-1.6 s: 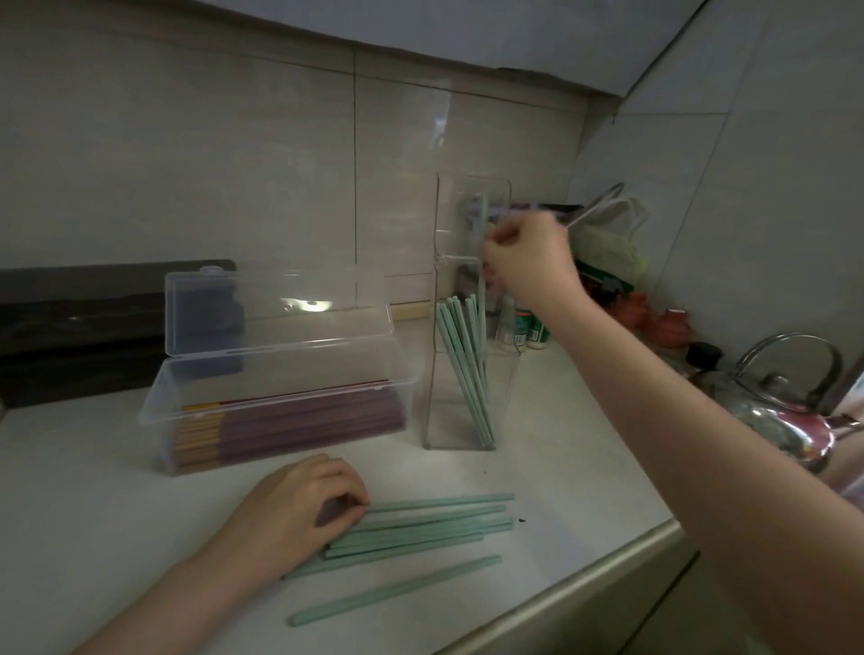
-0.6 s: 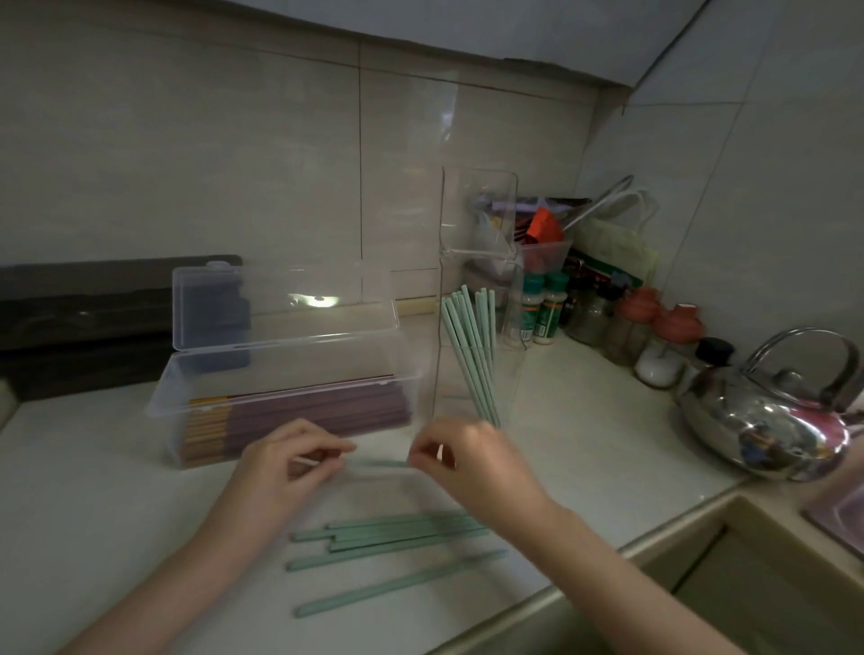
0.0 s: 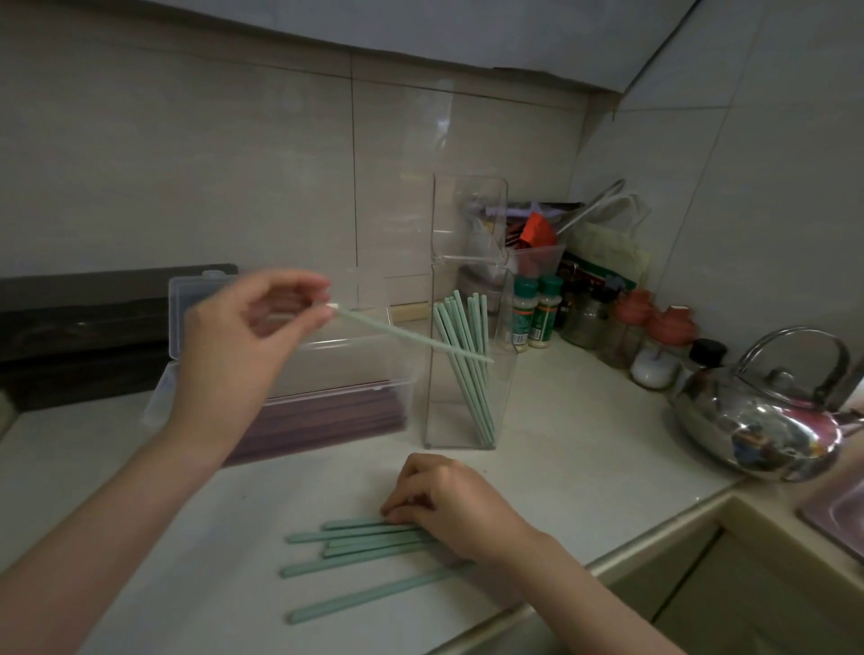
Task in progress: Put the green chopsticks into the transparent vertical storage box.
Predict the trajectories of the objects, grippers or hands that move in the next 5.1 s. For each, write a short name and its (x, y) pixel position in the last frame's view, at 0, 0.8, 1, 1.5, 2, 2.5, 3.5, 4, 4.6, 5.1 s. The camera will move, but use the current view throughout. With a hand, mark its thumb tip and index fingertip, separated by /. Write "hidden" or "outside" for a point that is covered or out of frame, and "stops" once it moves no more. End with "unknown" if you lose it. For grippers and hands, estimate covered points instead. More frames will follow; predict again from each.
green chopstick: (394, 331) (472, 364) (472, 370) hidden hidden hidden hidden hidden hidden hidden
green chopstick: (410, 519) (410, 519) (410, 519) (419, 515) (435, 464) (486, 226) (481, 370) hidden hidden hidden
green chopstick: (381, 531) (381, 531) (381, 531) (381, 531) (381, 531) (381, 520) (367, 485) (364, 429) (450, 290) (462, 331)
left hand: (336, 313)/(330, 279) (460, 297)/(475, 287) (455, 306)/(471, 303) (438, 322)/(472, 319) (358, 479)/(371, 477) (326, 534)/(339, 522) (315, 487)/(319, 470) (303, 424)/(295, 396) (411, 236)/(420, 207) (444, 265)/(464, 251)
right hand: (386, 508)/(378, 505) (393, 500)/(385, 500) (395, 498)/(387, 499) (394, 500)/(388, 497) (411, 452)/(390, 437) (488, 213)/(491, 203) (486, 339)/(476, 336) (387, 508)/(380, 498) (383, 523)/(380, 520) (400, 548)/(402, 553)

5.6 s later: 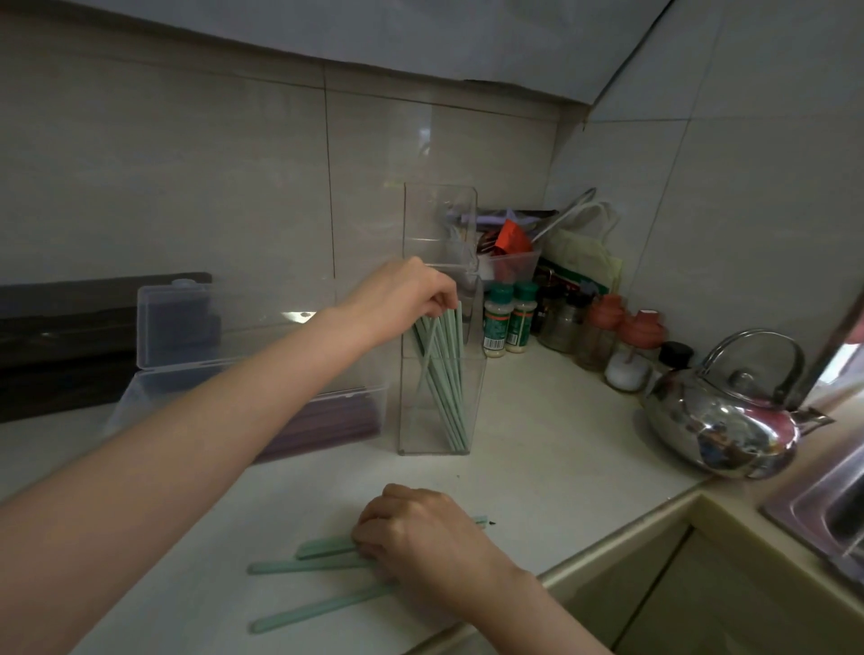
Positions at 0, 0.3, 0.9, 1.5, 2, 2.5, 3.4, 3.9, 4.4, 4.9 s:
green chopstick: (431, 348) (438, 366) (437, 376) hidden hidden hidden hidden hidden hidden hidden
green chopstick: (394, 533) (394, 533) (394, 533) (401, 508) (459, 469) (480, 466) (459, 253) (449, 373) hidden hidden
green chopstick: (391, 540) (391, 540) (391, 540) (391, 540) (391, 540) (369, 516) (364, 491) (353, 477) (350, 449) (380, 278)
left hand: (444, 309)/(456, 302) (432, 307)/(444, 301) (436, 305)/(449, 301) (440, 323)/(447, 319) (348, 493)/(363, 475) (361, 523)/(365, 510) (337, 500)/(343, 492) (319, 482)/(310, 462) (288, 439)/(291, 433) (315, 255)/(316, 240)
right hand: (372, 552)/(374, 559) (371, 550)/(373, 558) (381, 562)/(385, 569) (379, 518)/(381, 522) (396, 409)/(391, 411) (427, 455)/(421, 455) (465, 211)/(470, 208) (458, 324)/(447, 326) (374, 412)/(373, 413) (334, 566)/(330, 542)

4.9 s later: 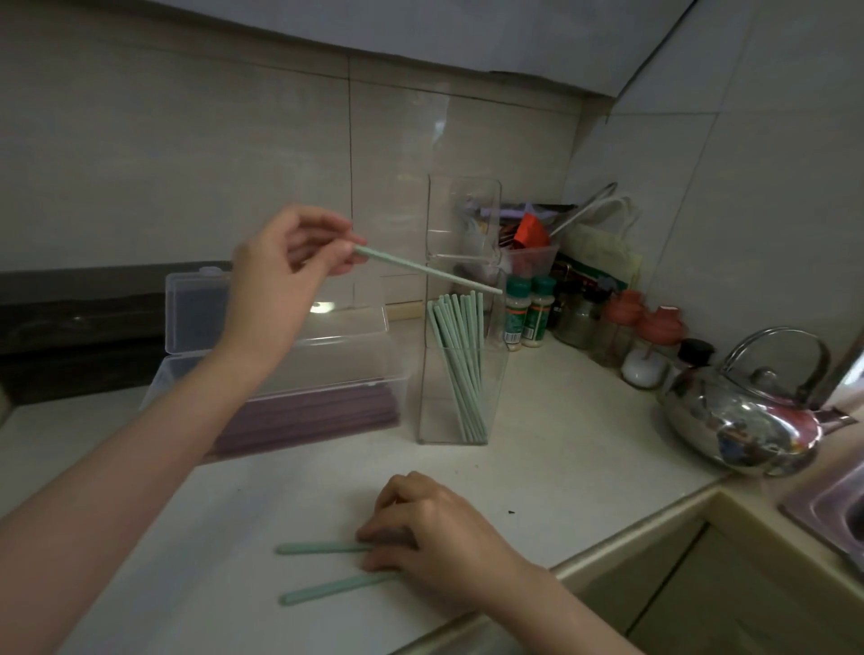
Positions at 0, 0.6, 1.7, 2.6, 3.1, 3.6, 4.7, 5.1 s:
green chopstick: (416, 266) (436, 281) hidden hidden hidden hidden hidden hidden
green chopstick: (378, 547) (378, 547) (377, 538) (455, 321) (464, 347) hidden hidden hidden
green chopstick: (386, 575) (386, 575) (386, 575) (379, 549) (360, 514) (341, 457) (460, 364) hidden
left hand: (347, 244)/(350, 228) (389, 230)/(403, 213) (446, 349)/(460, 341) (351, 552)/(351, 545) (334, 518)/(345, 508) (294, 431)/(278, 417) (462, 297)/(474, 276) (441, 309)/(482, 262)
right hand: (360, 548)/(355, 526) (377, 528)/(372, 525) (359, 529)/(369, 534) (456, 321)/(454, 314) (470, 320)/(469, 320) (457, 335)/(449, 337) (423, 470)/(417, 471) (421, 473)/(417, 474)

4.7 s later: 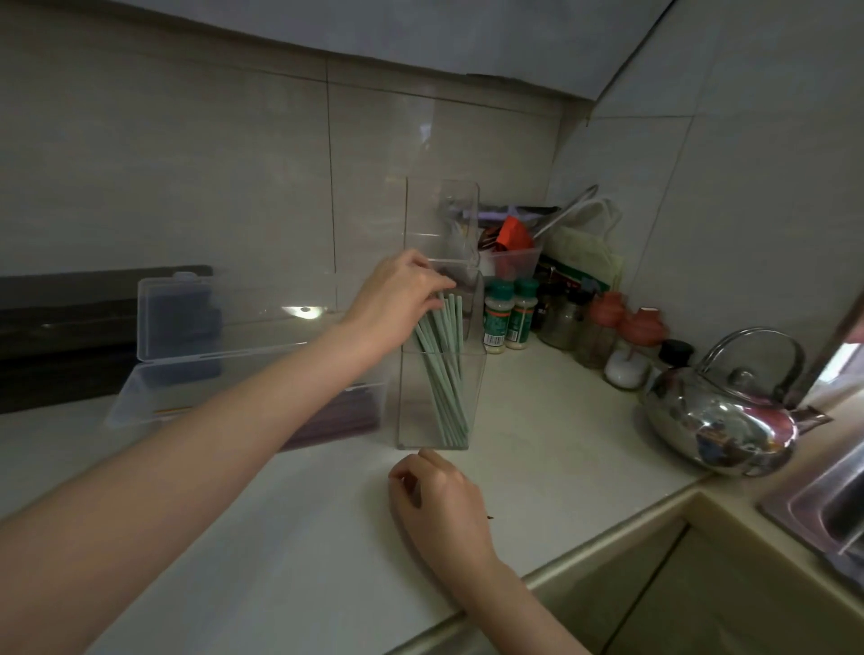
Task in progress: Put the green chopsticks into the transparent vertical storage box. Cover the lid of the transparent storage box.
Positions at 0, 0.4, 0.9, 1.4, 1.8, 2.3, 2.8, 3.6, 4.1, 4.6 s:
clear lid of tall box: (443, 220) (443, 220) (443, 220) (443, 220) (442, 213) (450, 210) (450, 292) stops
translucent lid of long box: (251, 315) (251, 315) (251, 315) (251, 315) (251, 315) (251, 315) (251, 315) (258, 312) (247, 334) (262, 375)
left hand: (439, 300)/(452, 279) (418, 312)/(459, 265) (443, 324)/(439, 290) (387, 215)/(381, 228) (379, 175)/(391, 199) (378, 170)/(412, 173) (438, 265)/(423, 223) (135, 318)/(127, 315) (103, 296)/(155, 342) (190, 427)/(204, 378)
right hand: (401, 476)/(395, 478) (398, 479)/(394, 480) (398, 478)/(394, 479) (508, 212)/(505, 226) (511, 189)/(488, 218) (503, 175)/(468, 198) (479, 256)/(455, 249) (269, 417)/(279, 365) (293, 349)/(304, 283) (355, 402)/(312, 347)

